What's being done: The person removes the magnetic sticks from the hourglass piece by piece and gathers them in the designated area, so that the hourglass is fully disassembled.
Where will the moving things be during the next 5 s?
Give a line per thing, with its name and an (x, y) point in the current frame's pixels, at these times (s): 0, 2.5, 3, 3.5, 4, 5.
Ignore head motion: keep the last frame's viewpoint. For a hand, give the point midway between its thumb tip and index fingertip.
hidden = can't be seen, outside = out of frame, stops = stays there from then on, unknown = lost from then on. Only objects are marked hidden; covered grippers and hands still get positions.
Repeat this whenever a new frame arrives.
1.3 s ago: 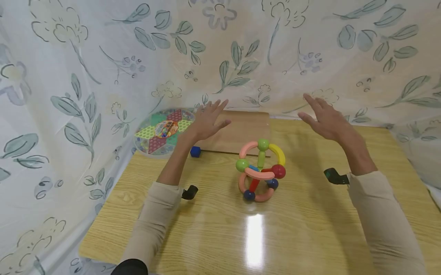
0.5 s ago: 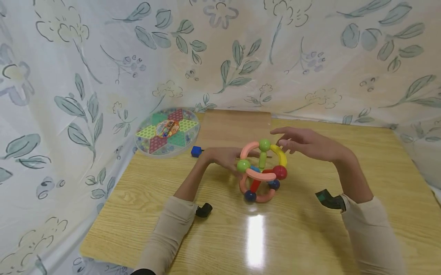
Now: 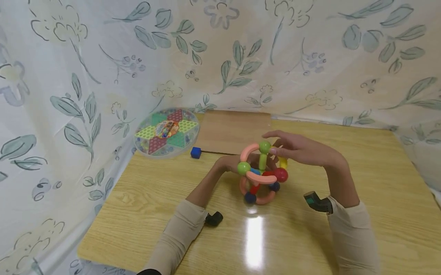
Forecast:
yellow curved magnetic stick: (283, 160) (278, 148) (287, 133) (302, 130) (297, 137) (295, 149)
left hand: (269, 174) (259, 175) stops
right hand: (269, 145) (275, 151) (288, 133) (303, 125) (299, 141) (296, 143)

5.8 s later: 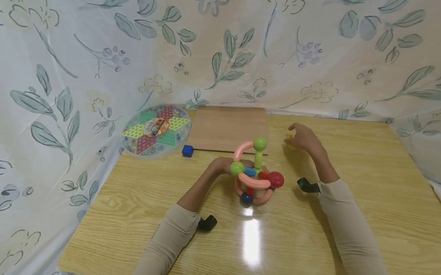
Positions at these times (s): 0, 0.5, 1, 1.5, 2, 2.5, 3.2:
green magnetic ball: (260, 144) (260, 144) (259, 145) (261, 145) (262, 146) (264, 145) (289, 124)
right hand: (290, 134) (268, 131) (253, 150) (255, 150) (257, 149) (259, 151) (282, 126)

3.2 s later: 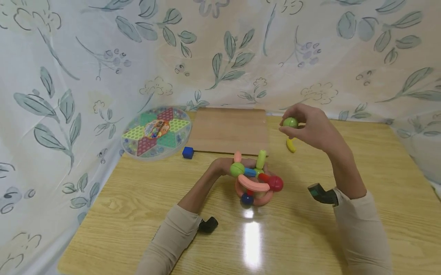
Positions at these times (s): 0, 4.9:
green magnetic ball: (290, 124) (384, 124)
right hand: (283, 125) (238, 159)

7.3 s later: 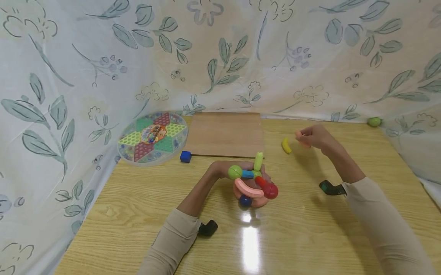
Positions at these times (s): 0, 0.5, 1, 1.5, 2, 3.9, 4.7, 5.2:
pink curved magnetic stick: (302, 140) (299, 145) (295, 148) (290, 146) stops
red magnetic ball: (271, 191) (271, 191) (271, 191) (271, 191) (271, 191) (319, 239) (313, 163) hidden
red straight magnetic stick: (261, 182) (261, 182) (261, 182) (261, 182) (261, 182) hidden (303, 150) (293, 157)
right hand: (299, 135) (300, 137) (291, 137) (284, 136) (262, 191) (302, 224) (301, 149) (293, 158)

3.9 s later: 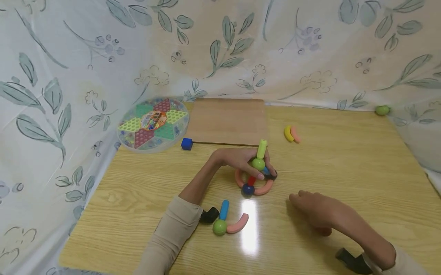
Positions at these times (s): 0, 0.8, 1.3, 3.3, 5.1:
red magnetic ball: (324, 230) (319, 153) hidden (338, 114) (376, 111)
red straight magnetic stick: hidden (310, 139) (299, 146) (292, 156) (292, 156)
right hand: (305, 214) (307, 138) (298, 147) (325, 128) (368, 120)

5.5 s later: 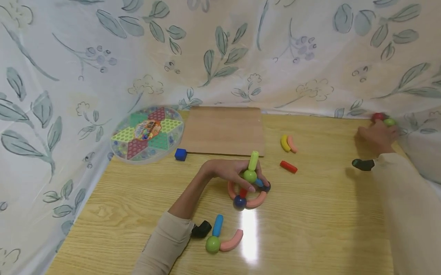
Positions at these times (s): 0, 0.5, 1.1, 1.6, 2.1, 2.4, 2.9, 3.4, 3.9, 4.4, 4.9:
green magnetic ball: (389, 122) (389, 121) (380, 125) stops
red magnetic ball: (378, 118) (378, 118) (367, 121) stops
green magnetic ball: (213, 244) (213, 244) (213, 244) (213, 244) (213, 242) (233, 220) (275, 153) (287, 126) (284, 120) (279, 128) (268, 122)
blue straight magnetic stick: (218, 225) (218, 225) (218, 225) (218, 225) (215, 218) (221, 219) (252, 156) (272, 109) (278, 97) (303, 97) (289, 157)
pink curved magnetic stick: (233, 242) (233, 242) (233, 242) (233, 242) (241, 216) (246, 199) (256, 167) (259, 124) (261, 107) (267, 106) (255, 101)
left hand: (258, 188) (258, 188) (259, 185) (257, 182) (257, 183) (257, 180) (247, 130) (263, 115) (279, 115) (278, 121) (269, 117)
right hand: (373, 130) (375, 126) (331, 131) (239, 221) (219, 239) (236, 224) (272, 160) (283, 130) (283, 118) (300, 101) (292, 162)

